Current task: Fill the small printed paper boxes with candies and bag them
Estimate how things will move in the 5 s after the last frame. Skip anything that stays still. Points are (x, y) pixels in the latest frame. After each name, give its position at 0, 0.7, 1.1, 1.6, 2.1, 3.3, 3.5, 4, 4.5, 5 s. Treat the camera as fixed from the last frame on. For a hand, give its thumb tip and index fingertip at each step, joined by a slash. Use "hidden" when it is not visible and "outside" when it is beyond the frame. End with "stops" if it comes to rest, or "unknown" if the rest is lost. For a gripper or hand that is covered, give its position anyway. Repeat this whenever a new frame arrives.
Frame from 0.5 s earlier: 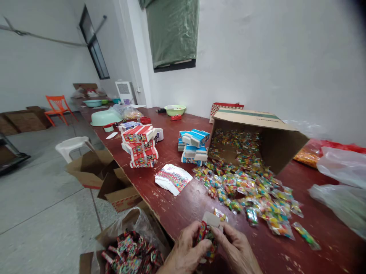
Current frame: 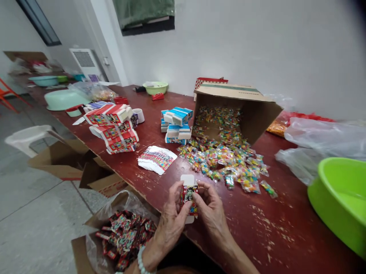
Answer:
small printed paper candy box: (189, 199) (186, 210) (182, 210) (188, 207) (186, 214) (182, 200) (188, 210) (185, 208) (184, 215) (185, 215)
small clear candy packet: (202, 186) (202, 186) (202, 186) (202, 186) (202, 186) (195, 191) (190, 196) hidden hidden hidden
left hand: (191, 201)/(182, 182) (188, 194)/(190, 195) (181, 188)/(197, 199) (186, 189)/(197, 200) (187, 193)/(195, 191) (185, 202)/(178, 194) (194, 212)/(194, 196) (184, 189)/(194, 193) (183, 189)/(194, 193) (186, 192)/(197, 198)
right hand: (193, 192)/(195, 184) (192, 194)/(192, 189) (191, 195)/(187, 196) (191, 189)/(190, 191) (190, 200)/(187, 201) (198, 196)/(194, 196) (195, 193)/(192, 183) (194, 193)/(193, 186) (190, 202)/(183, 202) (187, 202)/(187, 201)

